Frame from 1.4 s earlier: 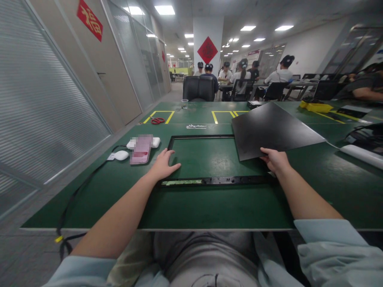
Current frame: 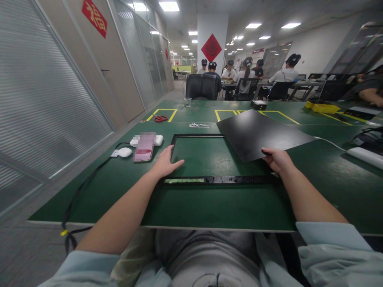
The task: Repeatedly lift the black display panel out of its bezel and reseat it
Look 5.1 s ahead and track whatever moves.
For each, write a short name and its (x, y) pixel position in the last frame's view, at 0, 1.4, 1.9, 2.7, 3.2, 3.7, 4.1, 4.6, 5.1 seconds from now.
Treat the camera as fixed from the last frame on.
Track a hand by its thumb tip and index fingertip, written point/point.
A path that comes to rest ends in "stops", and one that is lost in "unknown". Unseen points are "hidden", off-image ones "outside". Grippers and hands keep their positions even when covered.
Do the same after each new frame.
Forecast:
black display panel: (259, 134) (234, 136) (233, 139) (239, 130) (250, 135) (232, 144) (222, 146) (212, 141) (210, 142)
left hand: (182, 160)/(175, 145) (176, 150)/(165, 139) unknown
right hand: (259, 150)/(264, 147) (243, 154)/(245, 148) (248, 152)/(251, 148) (289, 143)/(287, 130) (288, 145)/(283, 135) (285, 145)/(279, 138) unknown

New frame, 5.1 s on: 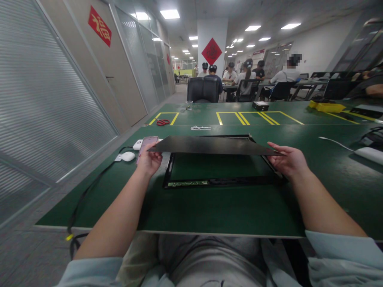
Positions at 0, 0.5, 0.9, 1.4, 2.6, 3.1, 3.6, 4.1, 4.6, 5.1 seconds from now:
black display panel: (212, 145) (213, 145) (214, 144) (213, 146) (209, 150) (212, 143) (225, 134) (226, 138) (225, 138) (221, 138)
left hand: (156, 143)/(157, 143) (155, 141)/(156, 144) (154, 139)/(159, 143) (159, 146)/(158, 145) (162, 148)/(163, 143) (162, 150)/(162, 140) (172, 153)/(175, 133) (174, 154)/(177, 134) (174, 154)/(176, 134) (172, 153)/(174, 131)
right hand: (276, 149)/(270, 141) (275, 146)/(270, 138) (277, 144)/(270, 139) (283, 139)/(270, 139) (269, 149)/(264, 150) (279, 142)/(277, 138) (257, 146)/(264, 129) (240, 155)/(250, 132) (239, 157)/(248, 133) (239, 160)/(240, 144)

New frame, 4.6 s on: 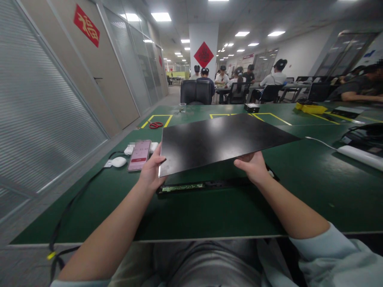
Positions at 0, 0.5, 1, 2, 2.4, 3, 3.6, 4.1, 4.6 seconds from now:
black display panel: (218, 141) (215, 141) (211, 143) (209, 143) (208, 143) (192, 131) (183, 132) (187, 134) (190, 136)
left hand: (168, 159)/(169, 137) (166, 158)/(167, 135) (168, 158)/(166, 134) (165, 158)/(165, 132) (163, 157)/(164, 133) (147, 152)/(146, 132) (145, 151)/(137, 126) (149, 152)/(138, 124) (147, 152)/(146, 135)
right hand: (232, 160)/(240, 136) (233, 162)/(233, 147) (228, 161)/(240, 159) (225, 166)/(226, 162) (225, 167)/(224, 164) (253, 166)/(255, 146) (338, 209)/(319, 177) (320, 210)/(306, 194) (268, 136)/(258, 138)

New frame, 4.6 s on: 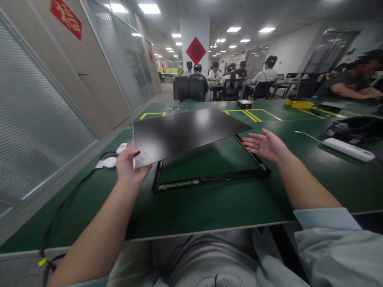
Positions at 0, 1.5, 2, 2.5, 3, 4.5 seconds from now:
black display panel: (184, 133) (194, 145) (200, 149) (201, 149) (205, 151) (207, 154)
left hand: (141, 150)/(139, 133) (146, 153)/(148, 142) (154, 157)/(156, 145) (159, 158)/(163, 142) (164, 160)/(168, 145) (170, 161)/(170, 149)
right hand: (260, 131)/(251, 134) (245, 150)/(249, 152) (250, 160)/(253, 162) (252, 160)/(255, 160) (258, 159)/(258, 160) (255, 156)/(260, 163)

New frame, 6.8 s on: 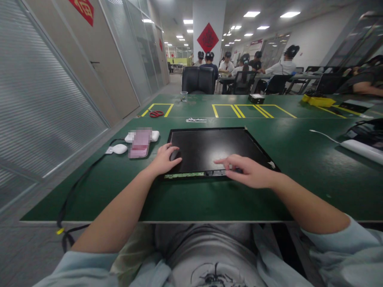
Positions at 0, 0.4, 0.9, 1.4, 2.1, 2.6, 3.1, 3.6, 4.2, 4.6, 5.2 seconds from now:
black display panel: (214, 149) (214, 149) (214, 149) (214, 149) (214, 149) (211, 149) (208, 148) (208, 145) (208, 145) (210, 144) (211, 138)
left hand: (181, 160)/(179, 151) (181, 160)/(180, 152) (181, 159)/(180, 152) (181, 158)/(179, 151) (177, 155)/(175, 147) (167, 154)/(168, 141) (168, 150)/(169, 137) (169, 147)/(164, 139) (170, 143)/(173, 143) (175, 148)/(172, 143) (174, 146)/(172, 135)
right hand: (228, 171)/(230, 172) (214, 198)/(211, 198) (237, 170)/(246, 164) (355, 209)/(381, 201) (294, 149)/(295, 149) (256, 148)/(253, 145) (250, 151)/(246, 148) (250, 151)/(246, 149) (250, 152)/(246, 149) (249, 152)/(245, 150) (256, 147)/(257, 145)

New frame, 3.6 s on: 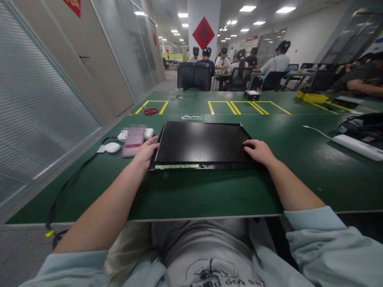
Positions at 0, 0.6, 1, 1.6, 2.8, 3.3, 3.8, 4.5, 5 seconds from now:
black display panel: (203, 142) (203, 142) (205, 141) (206, 134) (213, 136) (256, 119) (287, 124) (282, 131) (280, 131)
left hand: (163, 144)/(158, 136) (164, 140)/(167, 140) (170, 146)/(167, 141) (168, 143)/(166, 132) (153, 132)/(159, 138) (164, 138)/(167, 140) (174, 152)/(173, 148) (174, 154)/(174, 151) (174, 155)/(175, 152)
right hand: (245, 147)/(241, 145) (245, 148)/(241, 146) (244, 148)/(241, 146) (251, 143)/(252, 141) (270, 134)/(264, 128) (295, 130)/(299, 124) (290, 135)/(300, 134) (285, 141)/(296, 143) (281, 141)/(293, 142)

